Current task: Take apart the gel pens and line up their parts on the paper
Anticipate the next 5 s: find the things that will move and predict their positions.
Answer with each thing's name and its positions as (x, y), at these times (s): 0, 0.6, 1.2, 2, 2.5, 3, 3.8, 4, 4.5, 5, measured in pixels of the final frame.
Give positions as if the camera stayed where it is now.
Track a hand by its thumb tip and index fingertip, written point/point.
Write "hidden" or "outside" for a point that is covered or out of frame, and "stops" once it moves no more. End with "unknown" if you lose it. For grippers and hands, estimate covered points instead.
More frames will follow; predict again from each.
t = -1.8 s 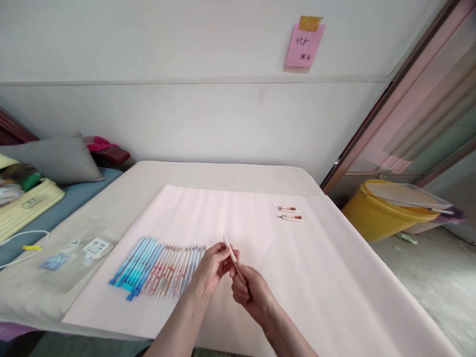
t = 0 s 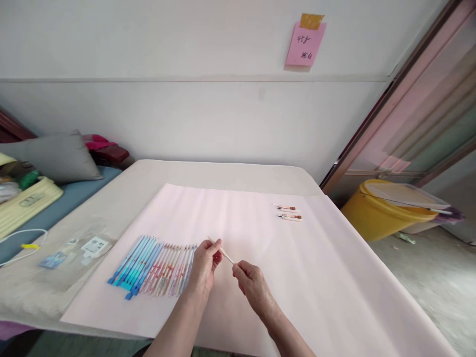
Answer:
cream gel pen with brown end: (228, 258) (233, 261) (240, 255) (242, 270) (245, 273) (230, 254) (277, 241) (294, 231) (292, 225) (293, 227)
left hand: (221, 240)/(217, 248) (225, 243)/(224, 252) (218, 242)/(217, 249) (244, 263)/(244, 263) (251, 266)/(252, 266) (234, 253)/(233, 254) (232, 250)/(231, 252) (235, 251)/(234, 253) stops
right hand: (235, 266)/(236, 279) (240, 260)/(243, 268) (254, 263)/(259, 265) (249, 255)/(244, 261) (244, 258)/(240, 266) (239, 262)/(237, 256) (287, 246)/(289, 240) (304, 234)/(305, 230) (301, 225)/(298, 223) (305, 230)/(300, 228)

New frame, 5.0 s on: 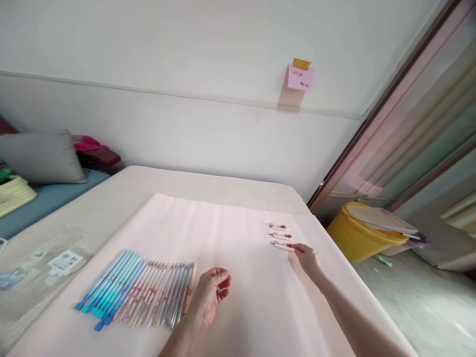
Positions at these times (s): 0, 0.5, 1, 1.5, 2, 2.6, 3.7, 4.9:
cream gel pen with brown end: (190, 286) (190, 286) (190, 286) (190, 286) (199, 299) (235, 294) (228, 278) (228, 281)
left hand: (228, 271)/(227, 273) (225, 270)/(224, 271) (221, 268)/(220, 268) (186, 257)/(186, 253) (205, 268)/(204, 257) (232, 280)/(232, 274) (226, 271)/(225, 265) (214, 262)/(211, 267)
right hand: (296, 251)/(291, 248) (286, 256)/(281, 251) (247, 272)/(242, 266) (232, 303)/(227, 301) (231, 308)/(227, 306) (234, 284)/(228, 295) (230, 285)/(235, 303) (237, 287)/(237, 293)

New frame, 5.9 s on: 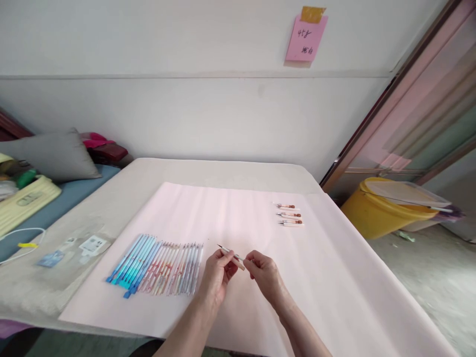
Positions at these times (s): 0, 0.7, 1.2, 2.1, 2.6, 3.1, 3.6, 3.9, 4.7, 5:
cream gel pen with brown end: (234, 258) (245, 269) (248, 276) (245, 254) (294, 237) (295, 236) (295, 236) (295, 232) stops
left hand: (234, 251)/(233, 255) (244, 261)/(242, 264) (248, 266)/(247, 267) (234, 251)/(232, 252) (232, 249)/(230, 250) (232, 248)/(230, 250) (232, 250)/(230, 250) (233, 249)/(231, 249) (228, 247)/(227, 248) (228, 247)/(227, 247)
right hand: (246, 261)/(247, 268) (256, 260)/(248, 252) (245, 261)/(241, 259) (254, 254)/(253, 252) (305, 236)/(304, 234) (307, 233)/(307, 228) (295, 248)/(293, 242) (295, 245)/(293, 239) (284, 245)/(282, 240) (271, 250)/(269, 248)

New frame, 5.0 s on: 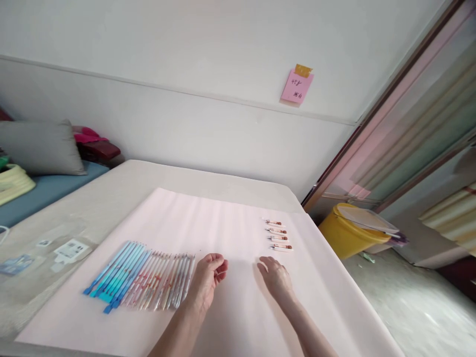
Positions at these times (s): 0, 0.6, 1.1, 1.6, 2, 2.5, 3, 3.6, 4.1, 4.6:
pale grey gel pen: (190, 281) (190, 281) (212, 271) (221, 254) (220, 254) (226, 259) (223, 265) (224, 270) (223, 266) (224, 266)
left hand: (224, 258)/(222, 259) (188, 244)/(187, 241) (197, 262)/(195, 263) (224, 271)/(223, 256) (211, 274)/(210, 276) (219, 257)/(217, 260) (218, 252)/(217, 251) stops
right hand: (262, 264)/(259, 261) (237, 286)/(236, 287) (239, 288)/(238, 289) (236, 288)/(233, 281) (232, 282)/(227, 266) (237, 269)/(234, 272) (233, 269)/(227, 280) (231, 272)/(227, 284) stops

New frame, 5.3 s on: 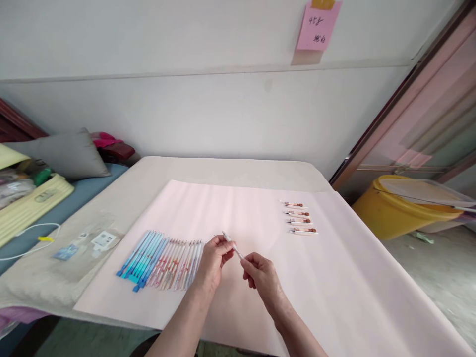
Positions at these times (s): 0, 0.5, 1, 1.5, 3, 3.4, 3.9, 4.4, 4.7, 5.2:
pale grey gel pen: (235, 250) (234, 251) (236, 248) (235, 251) (250, 244) (240, 250) (242, 254) (242, 256) (243, 258) (245, 258)
left hand: (233, 241)/(231, 240) (230, 239)/(229, 235) (232, 241)/(231, 235) (230, 239)/(230, 238) (227, 239)/(225, 241) (244, 251)/(244, 251) (248, 255)/(249, 257) stops
right hand: (243, 260)/(245, 268) (243, 260)/(246, 268) (246, 258)/(249, 265) (247, 257)/(249, 265) (264, 248)/(264, 250) (250, 256)/(252, 258) (250, 255)/(248, 258) (250, 256)/(243, 254) (252, 258)/(249, 258) (252, 258)/(249, 255)

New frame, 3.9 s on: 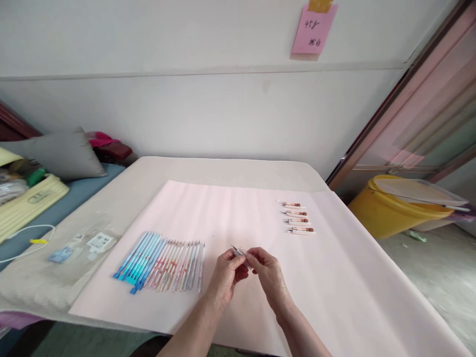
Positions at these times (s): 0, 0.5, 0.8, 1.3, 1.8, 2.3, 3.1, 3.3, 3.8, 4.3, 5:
pale grey gel pen: (240, 254) (240, 257) (241, 258) (244, 258) (305, 243) (304, 240) (301, 239) (301, 239) (308, 242) stops
pale grey gel pen: (202, 267) (202, 267) (202, 267) (202, 267) (202, 267) (202, 267) (202, 267) (202, 267) (202, 267) (202, 267) (252, 263)
left hand: (246, 255)/(247, 257) (247, 255)/(246, 259) (246, 253)/(246, 258) (248, 254)/(247, 257) (248, 254)/(247, 257) (247, 254)/(246, 257) (244, 253)/(244, 256) (244, 252)/(244, 255) (235, 255)/(236, 252) (225, 256)/(228, 246) (244, 261)/(239, 238)
right hand: (248, 255)/(247, 258) (248, 256)/(241, 254) (250, 258)/(247, 258) (250, 258)/(247, 255) (313, 245)/(310, 242) (313, 244)/(310, 240) (312, 246)/(308, 245) (301, 247)/(297, 242) (250, 266)/(248, 266) (251, 266)/(250, 269) (248, 261)/(243, 264)

